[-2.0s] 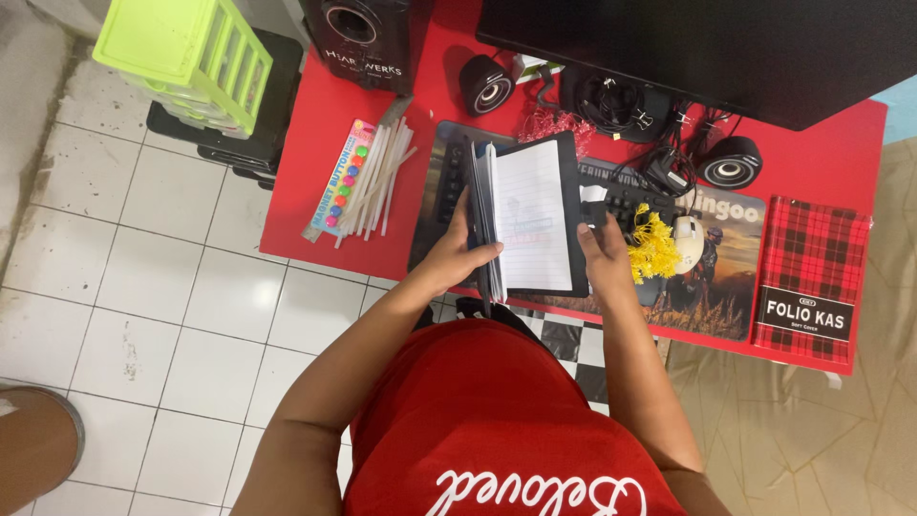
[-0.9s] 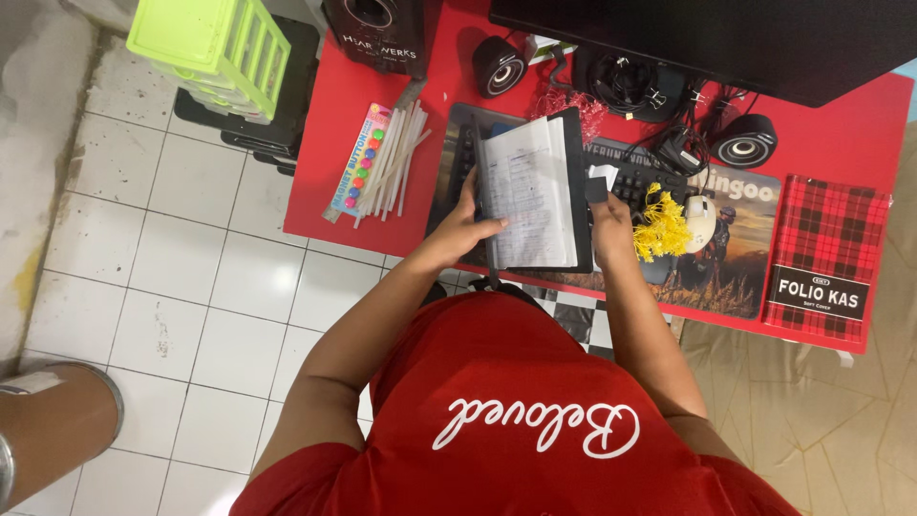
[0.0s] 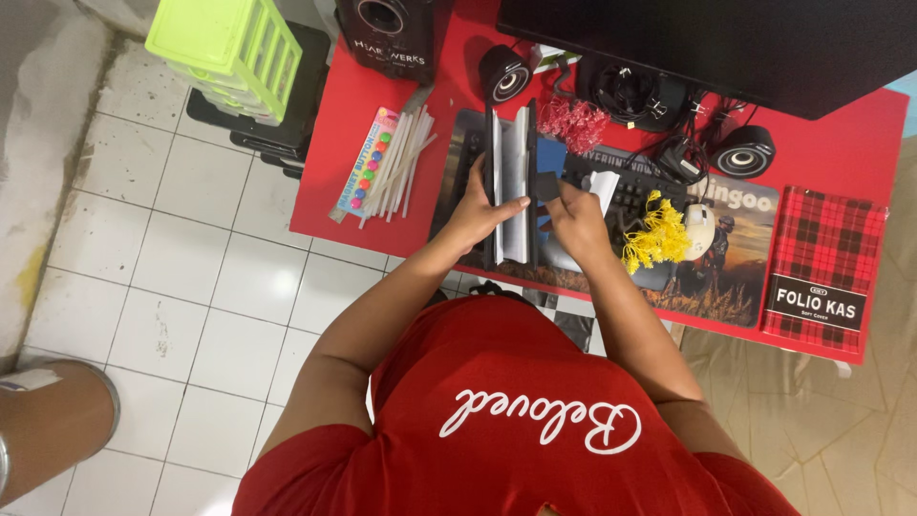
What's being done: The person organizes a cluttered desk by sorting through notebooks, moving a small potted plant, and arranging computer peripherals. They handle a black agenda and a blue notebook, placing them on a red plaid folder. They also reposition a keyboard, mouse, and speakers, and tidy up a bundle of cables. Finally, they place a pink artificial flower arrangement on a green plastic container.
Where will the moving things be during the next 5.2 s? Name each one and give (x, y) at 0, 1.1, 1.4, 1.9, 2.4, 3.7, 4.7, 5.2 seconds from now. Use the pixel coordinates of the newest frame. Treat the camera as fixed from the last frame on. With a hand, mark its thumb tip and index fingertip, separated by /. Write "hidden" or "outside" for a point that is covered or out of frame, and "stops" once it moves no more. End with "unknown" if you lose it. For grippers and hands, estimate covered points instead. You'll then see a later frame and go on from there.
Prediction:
black agenda book: (513, 183) (516, 188) (509, 185) (507, 185) (518, 187) (525, 187) (544, 185) (546, 185)
left hand: (524, 203)/(486, 154) (498, 190)/(470, 157) (520, 201)/(485, 154) (521, 203)/(486, 153) (528, 206)/(496, 150) (481, 200)/(469, 164) (545, 208)/(521, 152) (530, 205)/(510, 157)
right hand: (546, 192)/(538, 191) (579, 185)/(565, 185) (542, 191)/(537, 196) (539, 189)/(534, 194) (547, 188)/(539, 194) (608, 186)/(597, 186) (591, 186)/(590, 163) (595, 182)/(583, 173)

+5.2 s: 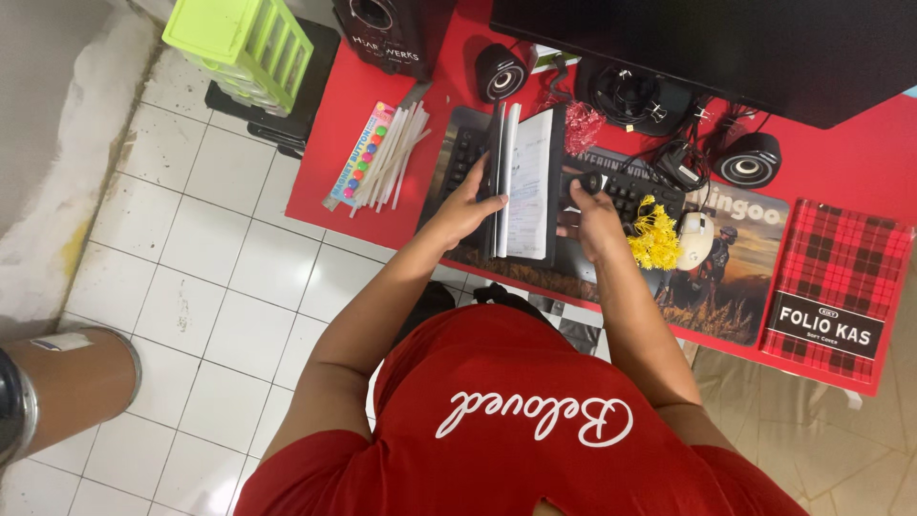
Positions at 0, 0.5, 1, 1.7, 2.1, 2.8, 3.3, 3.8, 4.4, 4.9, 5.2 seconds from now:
black agenda book: (524, 182) (522, 181) (531, 190) (565, 207) (581, 234) (571, 324) (639, 371) (820, 378) (868, 381) (857, 379) (889, 361)
left hand: (504, 200)/(490, 152) (525, 204)/(534, 181) (493, 191)/(495, 176) (525, 227)/(510, 195) (542, 253)/(527, 220) (529, 345)/(517, 305) (591, 388)/(580, 339) (772, 389)/(762, 344) (824, 386)/(818, 348) (818, 382)/(809, 346) (850, 371)/(839, 336)
right hand: (573, 181)/(565, 172) (544, 207)/(565, 163) (591, 232)/(599, 178) (631, 234)/(631, 202) (641, 263)/(660, 225) (615, 354)/(631, 347) (679, 409)/(701, 408) (847, 420)/(873, 425) (904, 423)/outside (886, 423)/(903, 426) outside

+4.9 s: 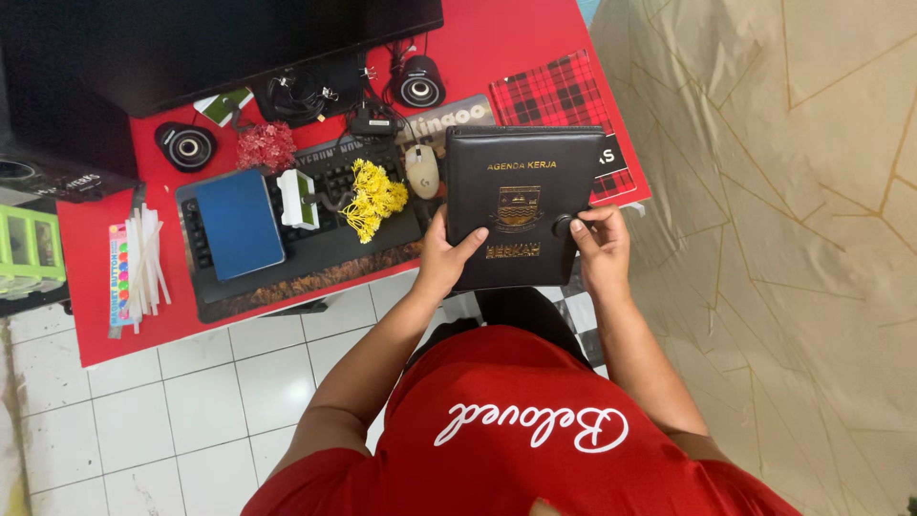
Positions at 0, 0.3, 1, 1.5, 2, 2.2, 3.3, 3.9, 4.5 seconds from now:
black agenda book: (520, 206) (541, 177) (591, 109) (565, 132) (560, 139) (560, 136) stops
left hand: (484, 230)/(471, 205) (512, 204)/(495, 182) (570, 131)/(547, 119) (544, 152)/(523, 136) (540, 172)/(514, 148) (547, 179)/(512, 152) (542, 207)/(521, 161) stops
right hand: (574, 225)/(583, 219) (593, 186)/(604, 179) (643, 98)/(658, 84) (614, 141)/(611, 117) (605, 146)/(608, 127) (604, 155)/(606, 131) (615, 180)/(613, 145) (620, 179)/(618, 147) (620, 180)/(620, 156)

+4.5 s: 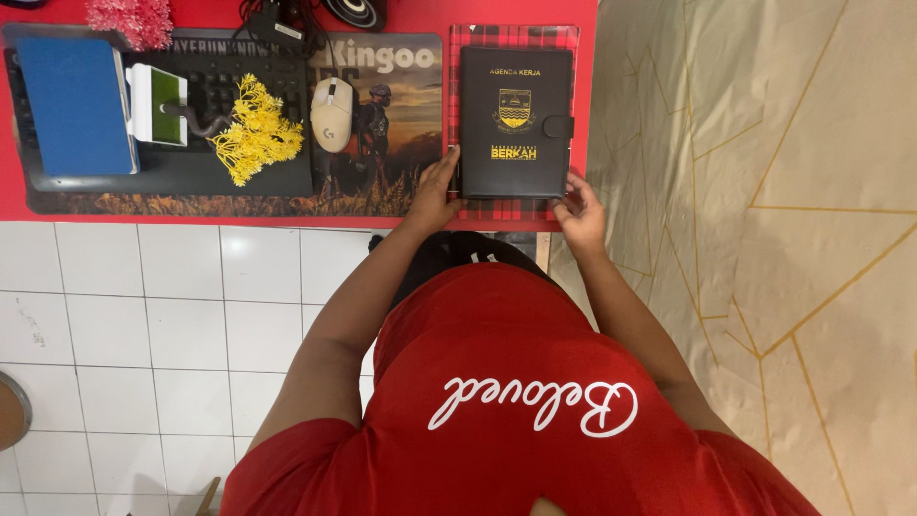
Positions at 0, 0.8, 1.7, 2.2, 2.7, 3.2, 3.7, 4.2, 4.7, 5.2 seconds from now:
blue notebook: (77, 107) (77, 107) (77, 107) (77, 107) (77, 107) (78, 107) outside outside outside outside
left hand: (462, 205)/(456, 145) (466, 207)/(453, 147) (182, 284)/(174, 258) (49, 321)/(33, 301) outside (5, 128)/outside outside outside outside outside
right hand: (554, 203)/(565, 175) (554, 201)/(567, 172) (269, 241)/(259, 222) (146, 177)/(160, 155) (141, 165)/(151, 160) (119, 170)/(128, 164) outside outside outside outside

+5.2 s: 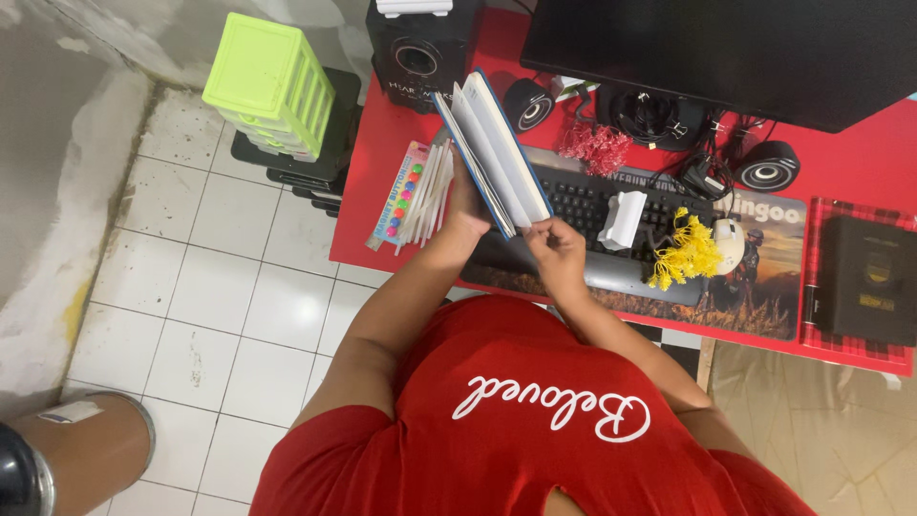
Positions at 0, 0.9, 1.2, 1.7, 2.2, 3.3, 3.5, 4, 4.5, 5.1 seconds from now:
blue notebook: (493, 155) (515, 169) (514, 189) (534, 211) (536, 212) (542, 158) (543, 150) (534, 151) (548, 180) (596, 187)
left hand: (450, 145)/(496, 135) (480, 160)/(522, 159) (493, 172)/(532, 179) (503, 178)/(547, 196) (503, 177)/(546, 196) (490, 151)/(544, 153) (491, 145)/(544, 142) (500, 145)/(543, 146) (534, 164)/(524, 153) (564, 228)/(554, 190)
right hand: (525, 230)/(528, 234) (550, 225)/(553, 216) (557, 209)/(560, 202) (617, 120)/(616, 124) (570, 86)/(564, 78) (545, 241)/(545, 235) (550, 242)/(551, 242) (550, 244)/(554, 239) (568, 217)/(580, 184) (615, 232)/(616, 202)

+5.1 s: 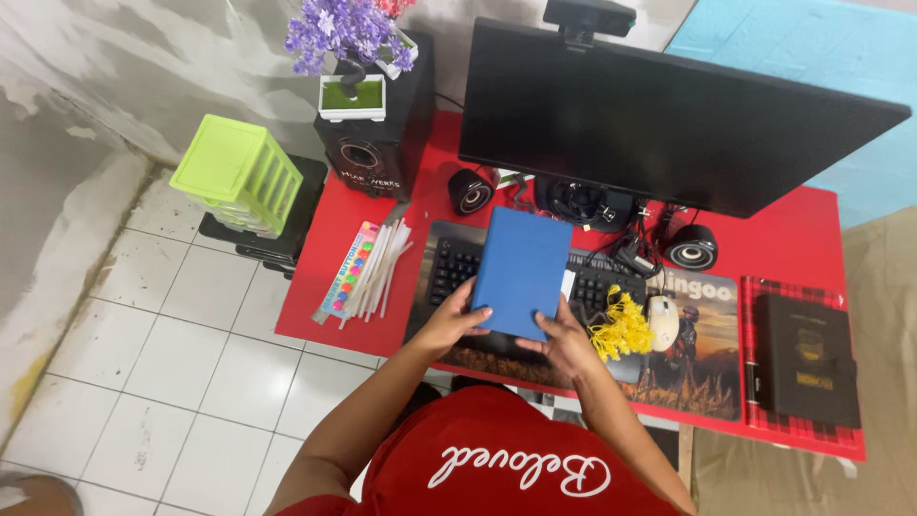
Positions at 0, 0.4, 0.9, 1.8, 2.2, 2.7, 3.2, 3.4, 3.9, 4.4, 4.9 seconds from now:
blue notebook: (521, 272) (516, 294) (519, 353) (796, 405) (858, 374) (816, 360) stops
left hand: (490, 311)/(484, 275) (491, 337)/(477, 304) (490, 421)/(481, 380) (735, 457)/(734, 416) (805, 421)/(794, 387) (790, 410)/(775, 382) (785, 402)/(771, 374) (788, 403)/(777, 374) (793, 407)/(781, 375) (802, 408)/(788, 369) (790, 407)/(780, 370)
right hand: (538, 315)/(541, 287) (539, 334)/(540, 299) (544, 392)/(541, 351) (814, 461)/(829, 425) (885, 423)/(890, 396) (850, 402)/(849, 382) (836, 409)/(850, 385) (839, 418)/(857, 387) stops

